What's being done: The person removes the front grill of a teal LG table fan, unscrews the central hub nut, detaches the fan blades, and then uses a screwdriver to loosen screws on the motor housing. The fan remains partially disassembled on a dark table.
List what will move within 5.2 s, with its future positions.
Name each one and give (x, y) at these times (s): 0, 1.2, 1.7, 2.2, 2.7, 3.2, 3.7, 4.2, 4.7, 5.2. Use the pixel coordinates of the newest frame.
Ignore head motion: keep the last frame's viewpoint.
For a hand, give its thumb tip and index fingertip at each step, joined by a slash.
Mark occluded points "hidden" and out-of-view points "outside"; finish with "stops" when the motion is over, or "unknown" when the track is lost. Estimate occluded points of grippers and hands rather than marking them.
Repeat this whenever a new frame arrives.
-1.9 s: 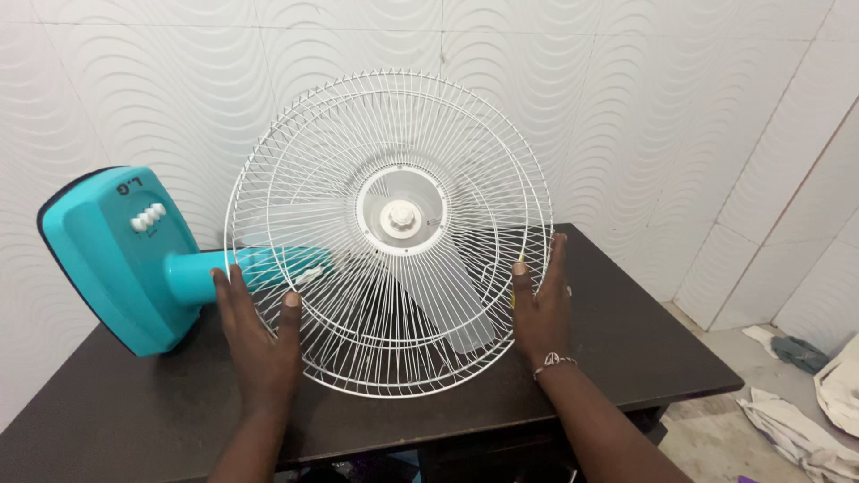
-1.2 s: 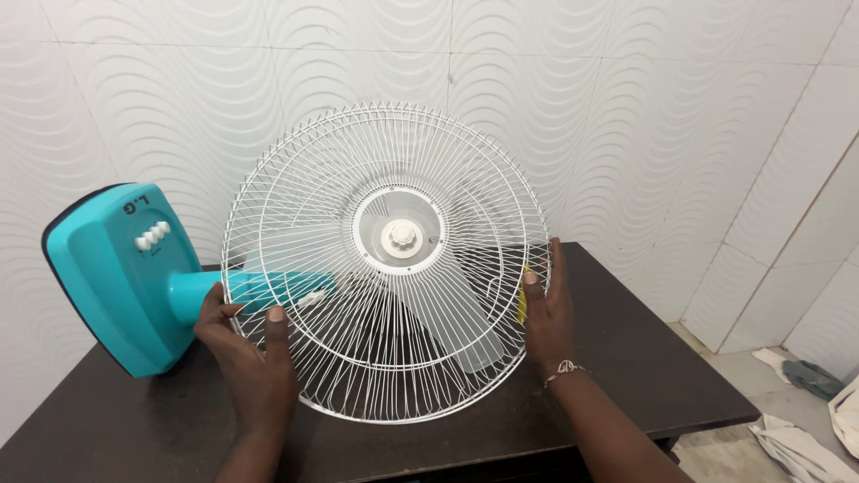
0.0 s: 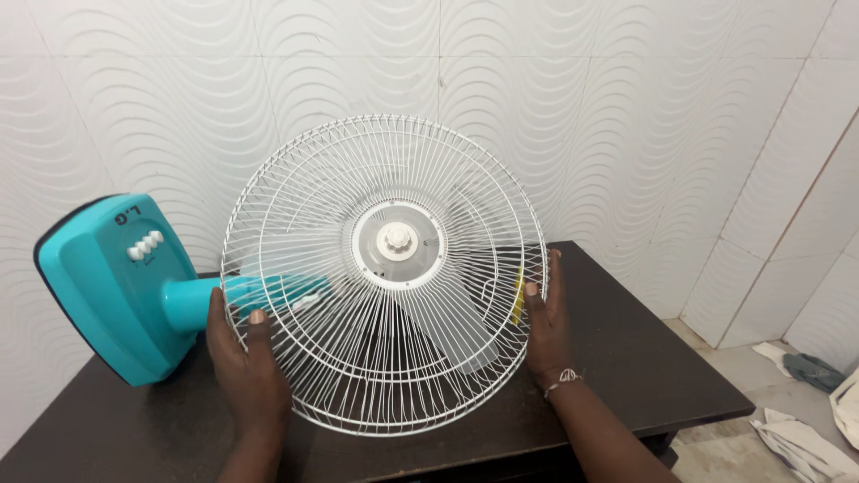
white wire front fan grill: (395, 255) (392, 251) (420, 234) (479, 238) (567, 233) (610, 238) (607, 231) (688, 216) (674, 274) (630, 267)
left hand: (256, 311)/(216, 289) (253, 300)/(214, 281) (272, 280)/(230, 250) (350, 264)/(304, 231) (459, 260)/(405, 204) (501, 303)/(446, 238) (512, 300)/(441, 238) (546, 313)/(521, 245) (517, 348)/(524, 290) (535, 376)/(550, 350)
right hand: (531, 281)/(555, 250) (537, 270)/(553, 242) (582, 263)/(584, 244) (636, 270)/(596, 280) (719, 295)/(673, 291) (744, 326)/(716, 316) (780, 316)/(704, 291) (858, 323)/(779, 313) (852, 360)/(789, 346) (792, 324)/(737, 316)

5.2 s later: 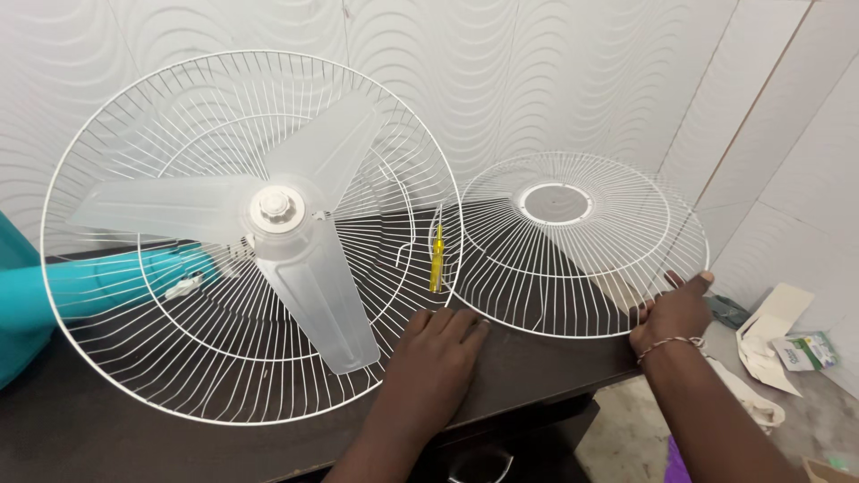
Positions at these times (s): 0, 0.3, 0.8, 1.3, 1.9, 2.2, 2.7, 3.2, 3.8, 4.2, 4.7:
white wire front fan grill: (566, 228) (529, 238) (491, 244) (477, 256) (473, 267) stops
translucent three-blade fan propeller: (279, 216) (279, 216) (279, 216) (279, 216) (279, 216) (279, 216) (247, 230) (274, 225) (268, 227) (269, 226) (276, 223)
left hand: (469, 352)/(484, 323) (461, 356)/(474, 323) (471, 369)/(474, 349) (453, 357)/(463, 322) (436, 364)/(438, 329) (299, 307)/(276, 266) (262, 256)/(242, 210) (271, 235)/(282, 194) (294, 230)/(280, 196) (336, 301)/(262, 190) (330, 297)/(273, 178)
right hand: (715, 277)/(666, 272) (650, 251)/(637, 274) (601, 258)/(630, 278) (574, 290)/(598, 313) (502, 297)/(518, 257) (415, 289)/(407, 262) (289, 238)/(298, 178) (292, 246)/(287, 184) (294, 250)/(282, 188) (282, 229)/(290, 184) (265, 216)/(313, 185)

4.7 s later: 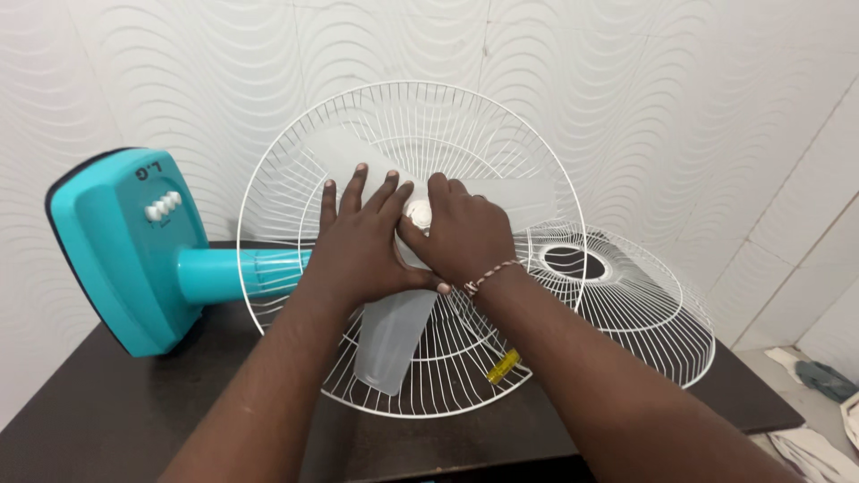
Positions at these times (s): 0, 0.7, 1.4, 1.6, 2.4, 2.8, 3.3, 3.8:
left hand: (445, 300)/(402, 185) (444, 297)/(407, 187) (443, 299)/(400, 189) (444, 297)/(399, 191) (443, 285)/(403, 176) (437, 287)/(414, 179) (429, 288)/(416, 177) (430, 287)/(418, 183)
right hand: (397, 219)/(438, 195) (402, 223)/(443, 221) (399, 219)/(442, 236) (397, 220)/(441, 230) (404, 230)/(434, 218) (398, 221)/(427, 196) (398, 221)/(433, 208) (402, 233)/(428, 206)

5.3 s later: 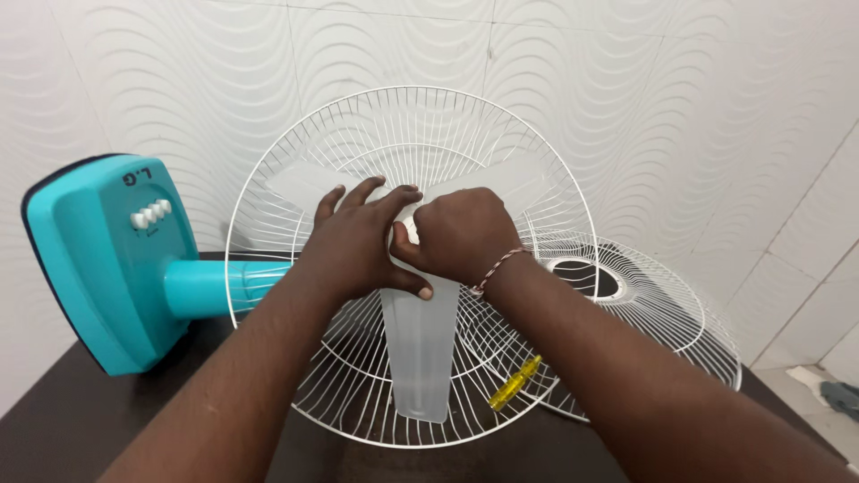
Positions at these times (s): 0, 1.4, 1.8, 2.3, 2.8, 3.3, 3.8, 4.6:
left hand: (425, 306)/(417, 196) (425, 305)/(409, 178) (426, 302)/(404, 182) (422, 300)/(401, 183) (437, 266)/(408, 179) (433, 258)/(411, 190) (433, 248)/(405, 190) (443, 257)/(403, 197)
right hand: (400, 230)/(445, 246) (396, 229)/(448, 236) (390, 247)/(433, 213) (410, 263)/(412, 211) (403, 207)/(407, 177) (428, 187)/(419, 187) stops

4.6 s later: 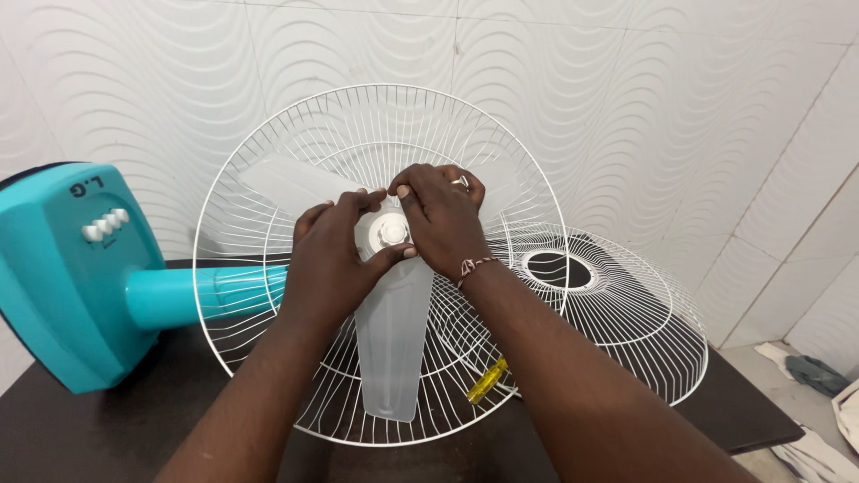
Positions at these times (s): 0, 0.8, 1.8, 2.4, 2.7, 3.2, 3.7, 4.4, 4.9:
left hand: (416, 257)/(374, 198) (414, 255)/(379, 200) (410, 261)/(381, 200) (395, 233)/(376, 200) (408, 269)/(380, 204) (402, 264)/(382, 198) (401, 282)/(379, 198) (406, 290)/(374, 191) (406, 289)/(375, 194)
right hand: (402, 189)/(395, 190) (407, 193)/(398, 194) (405, 199)/(400, 197) (413, 242)/(396, 195) (404, 224)/(400, 197) (415, 235)/(397, 195) (411, 255)/(396, 188) (403, 278)/(392, 218) (396, 278)/(407, 229)

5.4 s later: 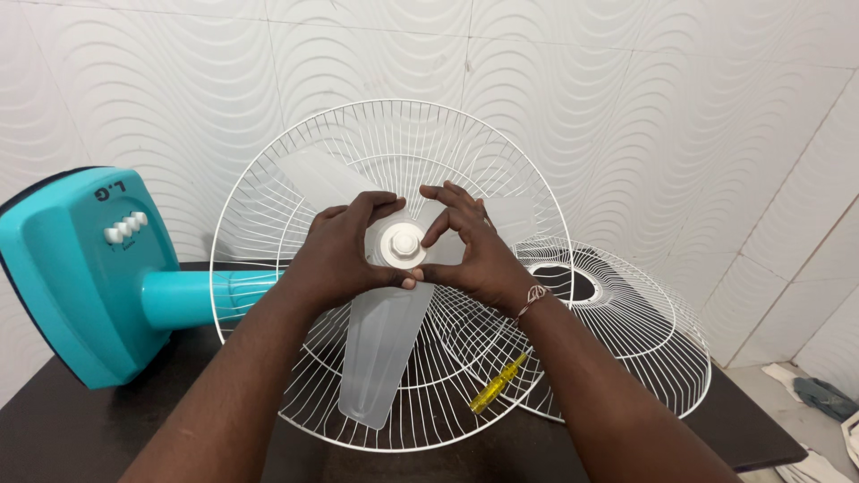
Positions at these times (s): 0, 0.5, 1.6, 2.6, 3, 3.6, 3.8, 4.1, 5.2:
white plastic hub nut: (404, 244) (404, 243) (404, 244) (410, 247) (413, 247) (444, 240) (499, 234) (572, 232) (559, 289)
right hand: (408, 284)/(425, 245) (413, 285)/(418, 237) (415, 285)/(420, 230) (413, 286)/(418, 230) (413, 285)/(427, 230) (437, 264)/(464, 225) (478, 254)/(518, 205) (545, 241)/(591, 207) (573, 291)/(583, 283)

